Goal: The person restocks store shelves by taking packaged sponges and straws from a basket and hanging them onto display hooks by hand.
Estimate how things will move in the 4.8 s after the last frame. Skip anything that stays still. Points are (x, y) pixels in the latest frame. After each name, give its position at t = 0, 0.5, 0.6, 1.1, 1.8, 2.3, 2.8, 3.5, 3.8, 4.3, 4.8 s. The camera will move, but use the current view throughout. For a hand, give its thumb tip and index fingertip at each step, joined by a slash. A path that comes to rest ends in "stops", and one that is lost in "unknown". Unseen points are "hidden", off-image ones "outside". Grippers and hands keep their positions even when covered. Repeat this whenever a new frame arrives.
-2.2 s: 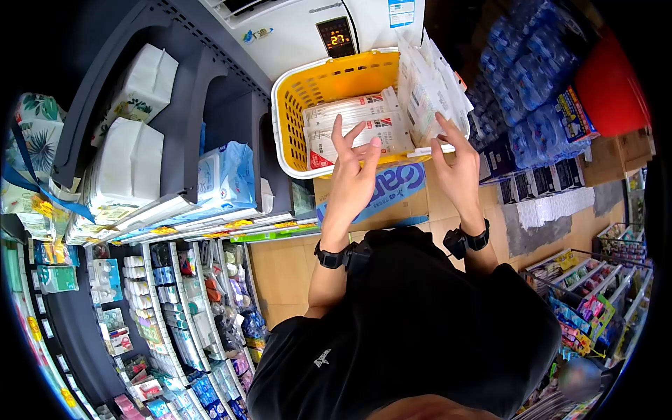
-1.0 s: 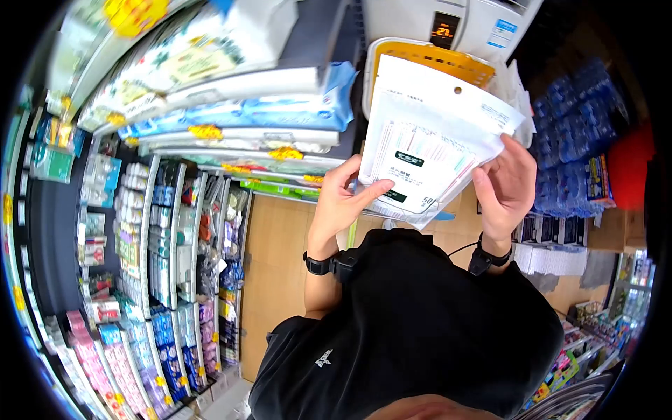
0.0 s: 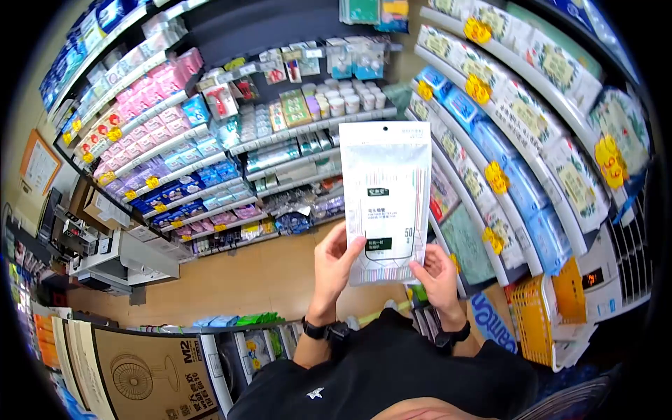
white pack of striped straws: (385, 203) (365, 142) (367, 129) (364, 80) (341, 37) (324, 11) (322, 6) (320, 5) (322, 5) (319, 5) (313, 1)
left hand: (365, 238)/(360, 219) (346, 182)/(339, 168) unknown
right hand: (411, 266)/(414, 251) (399, 204)/(401, 181) (400, 188)/(402, 166) (400, 123)/(401, 108) (368, 66)/(372, 57) (346, 35)/(350, 27) (343, 30)/(348, 22) (340, 28)/(345, 21) (342, 29)/(347, 22) (338, 23)/(342, 18) (328, 16)/(333, 12)

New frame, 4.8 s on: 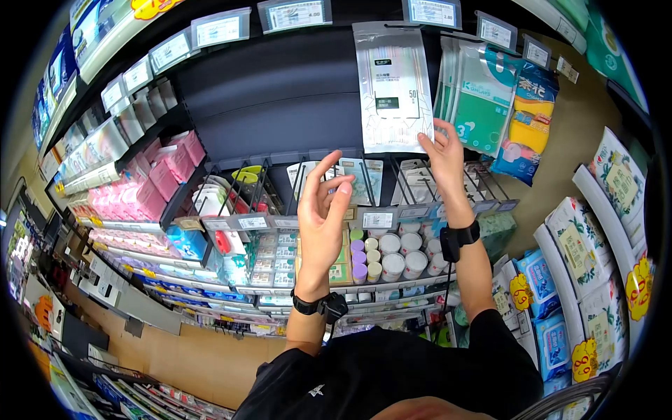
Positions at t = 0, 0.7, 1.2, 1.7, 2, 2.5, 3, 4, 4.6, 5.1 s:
left hand: (349, 185)/(336, 156) (364, 330)/(359, 295) outside/(383, 401) outside outside unknown
right hand: (421, 135)/(430, 122) (423, 312)/(431, 272) outside/(432, 390) outside outside unknown

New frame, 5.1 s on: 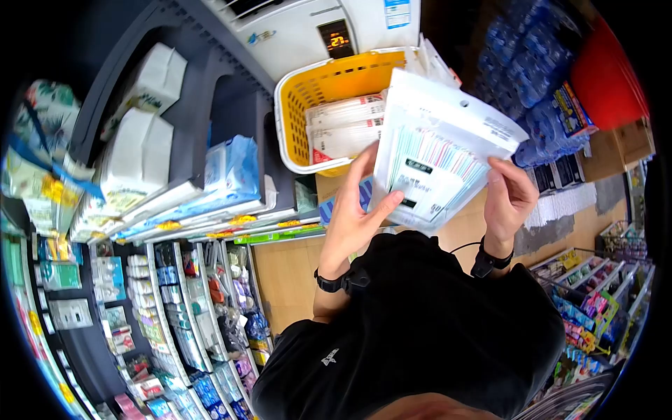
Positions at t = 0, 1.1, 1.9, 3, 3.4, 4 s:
white pack of striped straws: (439, 152) (190, 402) (147, 379) (88, 341) (75, 334) (69, 330)
left hand: (399, 193)/(373, 146) (212, 396)/(206, 390) (178, 376)/(172, 372) (105, 341)/(103, 339) (88, 334)/(85, 332) (82, 330)/(79, 327)
right hand: (491, 175)/(492, 161) (240, 375)/(232, 367) (181, 361)/(173, 353) (107, 322)/(98, 316) (90, 317)/(82, 311) (83, 314)/(76, 307)

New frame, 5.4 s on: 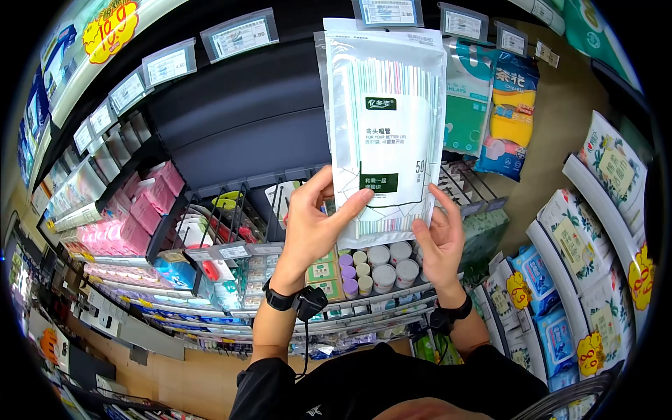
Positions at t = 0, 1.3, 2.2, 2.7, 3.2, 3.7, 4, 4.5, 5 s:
white pack of striped straws: (385, 131) (372, 119) (368, 112) stops
left hand: (369, 197)/(364, 174) (325, 216)/(308, 177) (318, 314)/(308, 276) (369, 392)/(368, 366) outside outside outside unknown
right hand: (416, 221)/(431, 186) (409, 194)/(419, 161) (392, 207)/(400, 167) (427, 384)/(424, 357) outside outside unknown

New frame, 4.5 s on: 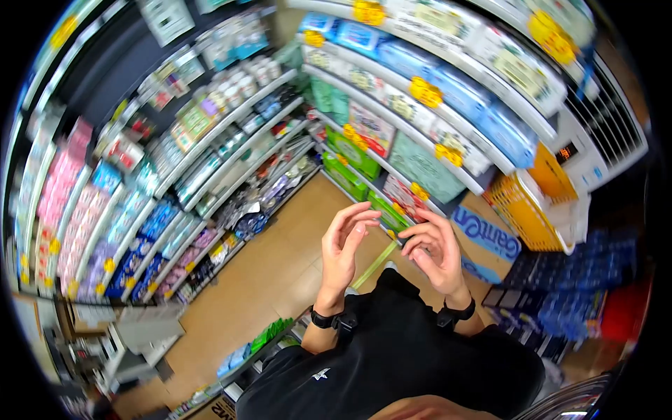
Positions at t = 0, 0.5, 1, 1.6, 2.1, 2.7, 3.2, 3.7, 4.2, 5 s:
white pack of striped straws: hidden (575, 227) (575, 227) (582, 224) (581, 223) (607, 213) (604, 222) (539, 210) (369, 188) (261, 133)
left hand: (364, 224)/(368, 205) (527, 220)/(527, 211) (575, 227)/(575, 222) (576, 220)/(575, 217) (575, 217)/(573, 215) (573, 218)/(571, 215) (576, 226)/(576, 197) (526, 221)/(526, 209) (375, 220)/(365, 201) (260, 162)/(252, 155)
right hand: (415, 251)/(420, 211) (539, 258)/(550, 236) (574, 258)/(581, 249) (575, 228)/(584, 219) (576, 227)/(583, 216) (606, 231)/(616, 225) (614, 257)/(623, 248) (572, 220)/(582, 196) (418, 234)/(414, 208) (309, 159)/(303, 147)

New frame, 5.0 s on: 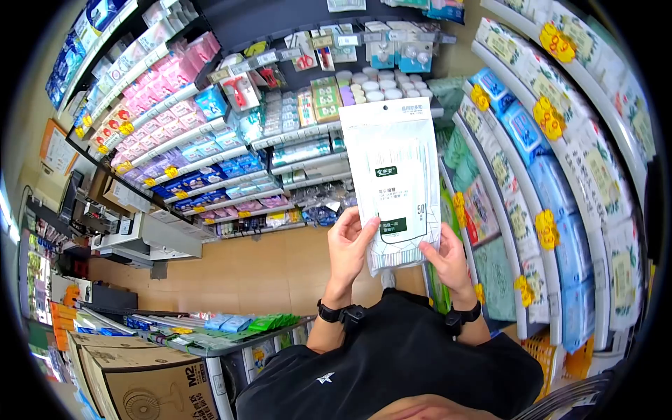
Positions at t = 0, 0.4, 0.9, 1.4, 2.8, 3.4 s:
white pack of striped straws: (392, 185) (402, 112) (383, 36) outside outside outside
left hand: (376, 222)/(372, 207) (390, 149)/(384, 138) (377, 66)/(359, 51) (351, 6)/outside outside outside
right hand: (421, 245)/(422, 228) (435, 179)/(435, 168) (418, 92)/(416, 83) (387, 25)/(387, 20) (380, 8)/(379, 3) outside

